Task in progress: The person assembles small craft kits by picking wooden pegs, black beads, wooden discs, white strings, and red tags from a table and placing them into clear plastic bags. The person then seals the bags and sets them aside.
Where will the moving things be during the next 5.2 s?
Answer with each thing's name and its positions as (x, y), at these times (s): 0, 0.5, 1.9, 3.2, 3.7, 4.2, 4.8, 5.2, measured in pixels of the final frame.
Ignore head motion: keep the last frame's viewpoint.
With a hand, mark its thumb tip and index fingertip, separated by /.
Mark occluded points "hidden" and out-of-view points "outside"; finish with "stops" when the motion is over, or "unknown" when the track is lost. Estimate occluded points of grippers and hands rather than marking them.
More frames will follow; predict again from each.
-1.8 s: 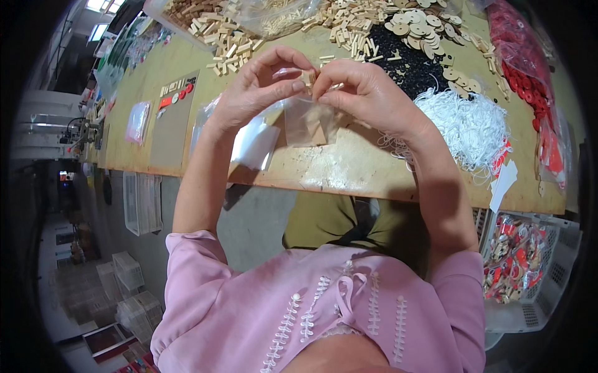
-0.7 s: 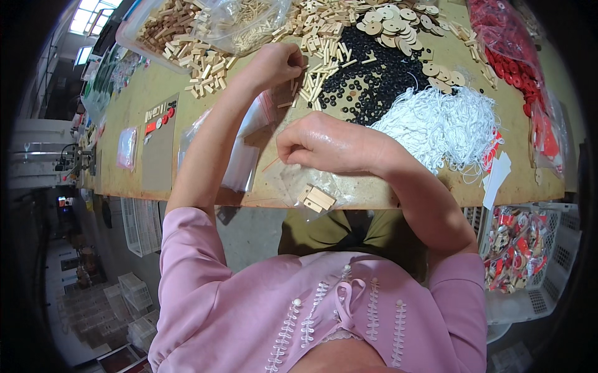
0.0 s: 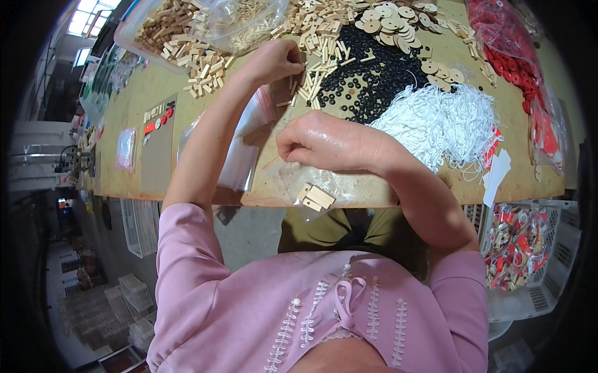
clear zip bag: (310, 188) (309, 188) (293, 145) (329, 238) (342, 208) (353, 188) stops
bunch of thin wooden pegs: (303, 67) (294, 75) (277, 99) hidden hidden hidden hidden hidden
left hand: (300, 68)/(295, 63) (292, 73)/(288, 74) (273, 97)/(277, 89) (389, 93)/(388, 67) (360, 56)/(369, 59) (339, 44)/(370, 52) (343, 47)/(379, 51) (351, 57)/(378, 52)
right hand: (292, 156)/(290, 155) (292, 155)/(290, 153) (300, 125)/(296, 121) (356, 251)/(349, 243) (362, 199)/(357, 198) (377, 169)/(373, 167) stops

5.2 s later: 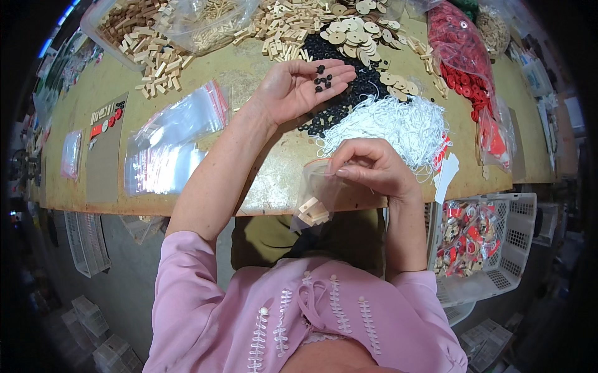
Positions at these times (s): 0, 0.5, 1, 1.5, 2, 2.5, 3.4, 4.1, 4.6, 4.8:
clear zip bag: (316, 194) (315, 191) (308, 155) (308, 164) (310, 164) (311, 162) (403, 178) (421, 184) (414, 177) (415, 171)
handful of black beads: (322, 79) (313, 76) (319, 87) (322, 95) (320, 101) (310, 175) (402, 193) hidden hidden hidden
left hand: (315, 66)/(340, 63) (299, 52)/(333, 57) (306, 32)/(357, 71) (305, 38)/(365, 85) (304, 42)/(363, 78) (317, 44)/(355, 70) (384, 59)/(379, 57) (432, 89)/(444, 90) (398, 55)/(394, 52) (400, 43)/(402, 44)
right hand: (338, 175)/(334, 172) (334, 168)/(331, 167) (329, 147)/(325, 141) (327, 154)/(324, 150) (328, 154)/(325, 150) (334, 152)/(331, 148) (418, 190)/(419, 185) (432, 202)/(435, 196) (424, 195)/(432, 187) (429, 186)/(433, 179)

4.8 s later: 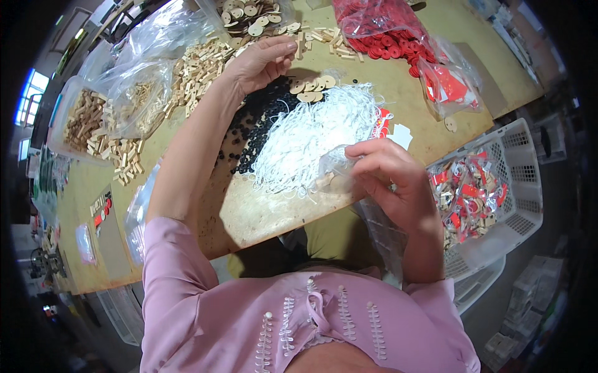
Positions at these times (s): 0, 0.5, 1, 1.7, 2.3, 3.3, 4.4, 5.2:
clear zip bag: (336, 171) (310, 164) (325, 171) (330, 175) (328, 178) (296, 204) (308, 199) (290, 186)
bunch of short wooden blocks: (293, 45) (318, 121) (329, 173) (331, 173) (330, 174) hidden hidden hidden
left hand: (294, 46)/(300, 44) (306, 126)/(318, 111) (283, 86)/(287, 76) (281, 62)/(285, 58) (307, 45)/(300, 40) (297, 171)/(300, 155) (296, 222)/(289, 214) (283, 214)/(269, 206)
right hand: (360, 178)/(359, 171) (336, 165)/(332, 160) (346, 190)/(341, 184) (345, 192)/(344, 188) (347, 195)/(341, 192) (325, 202)/(322, 196) (374, 39)/(381, 28) (383, 69)/(391, 53)

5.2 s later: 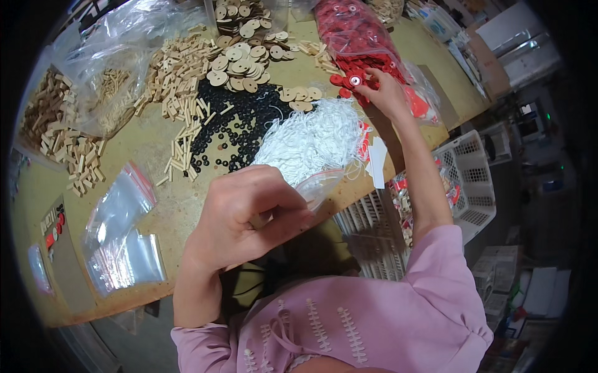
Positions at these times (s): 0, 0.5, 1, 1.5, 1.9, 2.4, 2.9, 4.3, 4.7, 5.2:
clear zip bag: (317, 189) (313, 183) (313, 182) (309, 179) (306, 174) (302, 170) (299, 167) (291, 184) (288, 184) (295, 190)
red plastic wheel: hidden hidden hidden (365, 86) (379, 84) (300, 173) (297, 171) (292, 178) (290, 181) (298, 189)
red plastic wheel: hidden hidden hidden hidden hidden (353, 110) (355, 99) (298, 171) (297, 172) (304, 181)
red flag tag with yellow stars: hidden hidden hidden hidden hidden hidden hidden (377, 171) (373, 169) (340, 125)
left hand: (308, 219)/(296, 212) (305, 210)/(293, 207) (304, 205)/(295, 208) (301, 203)/(290, 205) (300, 195)/(290, 195) (299, 187)/(290, 185) (295, 183)/(286, 182) (285, 173)/(277, 170) (285, 176)/(280, 174) (293, 180)/(289, 174)
right hand: (357, 86)/(364, 71) (353, 82)/(353, 71) (361, 82)/(363, 72) (359, 84)/(368, 79) (371, 77)/(371, 74) (368, 99)/(361, 91) (353, 103)/(358, 95) (381, 185)/(383, 171) (388, 168)/(385, 163) (376, 111)/(367, 99)

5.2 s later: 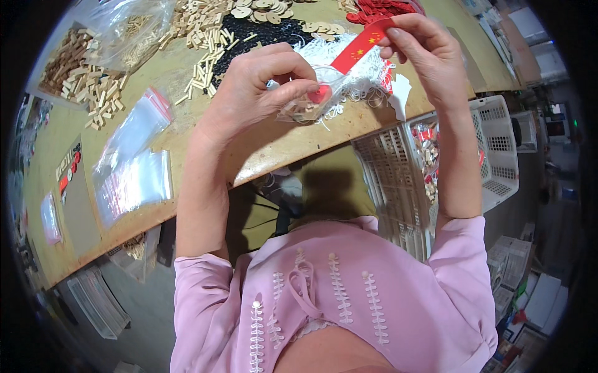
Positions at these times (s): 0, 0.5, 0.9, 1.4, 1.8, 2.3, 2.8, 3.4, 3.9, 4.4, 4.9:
clear zip bag: (313, 97) (309, 100) (307, 100) (302, 99) (302, 100) (304, 98) (308, 96) (303, 99) (304, 99) (290, 124) (277, 169)
red flag tag with yellow stars: (361, 46) (349, 43) (338, 53) (335, 43) (330, 56) (337, 77) (336, 48) (317, 79) (316, 93) (303, 114) (286, 177)
left hand: (311, 87)/(308, 81) (314, 89)/(307, 82) (306, 84)/(300, 78) (302, 82)/(297, 73) (302, 82)/(296, 72) (296, 78)/(295, 70) (300, 80)/(296, 71) (299, 68)/(295, 58) (312, 85)/(304, 52) (284, 152)/(280, 133) (281, 169)/(280, 136)
right hand: (395, 34)/(385, 23) (381, 28)/(372, 17) (357, 35)/(348, 30) (358, 24)/(351, 19) (345, 38)/(339, 35) (340, 55)/(339, 55) (363, 22)/(349, 18) (331, 58)/(323, 59) (318, 76)/(318, 79) (305, 107)/(307, 106) (300, 161)/(300, 155)

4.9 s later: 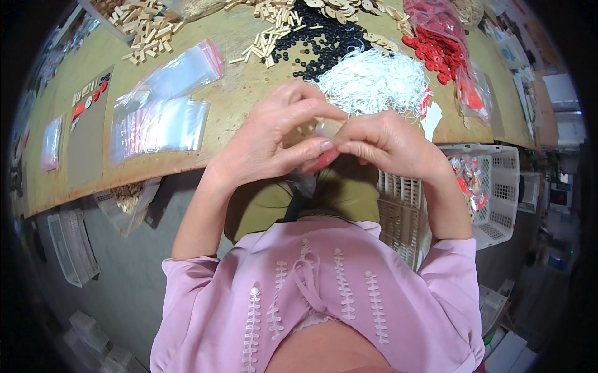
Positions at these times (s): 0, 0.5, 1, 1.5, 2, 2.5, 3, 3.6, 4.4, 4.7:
clear zip bag: (320, 149) (329, 181) (333, 190) (326, 188) (319, 185) (310, 187) (322, 158) (295, 177) (297, 173) (308, 168)
red flag tag with yellow stars: (326, 159) (336, 178) (339, 189) (330, 187) (324, 183) (316, 186) (309, 182) (299, 175) (302, 177) (309, 168)
white string loop: hidden hidden hidden (344, 121) (331, 119) (293, 134) (317, 158) hidden hidden hidden
left hand: (325, 150)/(334, 119) (313, 119)/(314, 112) (255, 120)/(252, 122) (331, 128)/(323, 125) (318, 126)/(312, 124) (283, 134)/(280, 124) (298, 159)/(296, 148) (301, 198)/(295, 164) (282, 152)/(287, 148) (295, 154)/(295, 146)
right hand: (341, 148)/(342, 144) (350, 187)/(348, 180) (347, 196)/(347, 194) (337, 200)/(339, 197) (333, 198)/(335, 195) (331, 196)/(327, 194) (315, 180)/(309, 173) (310, 187)/(302, 178) (321, 154)/(318, 142) (329, 147)/(324, 145)

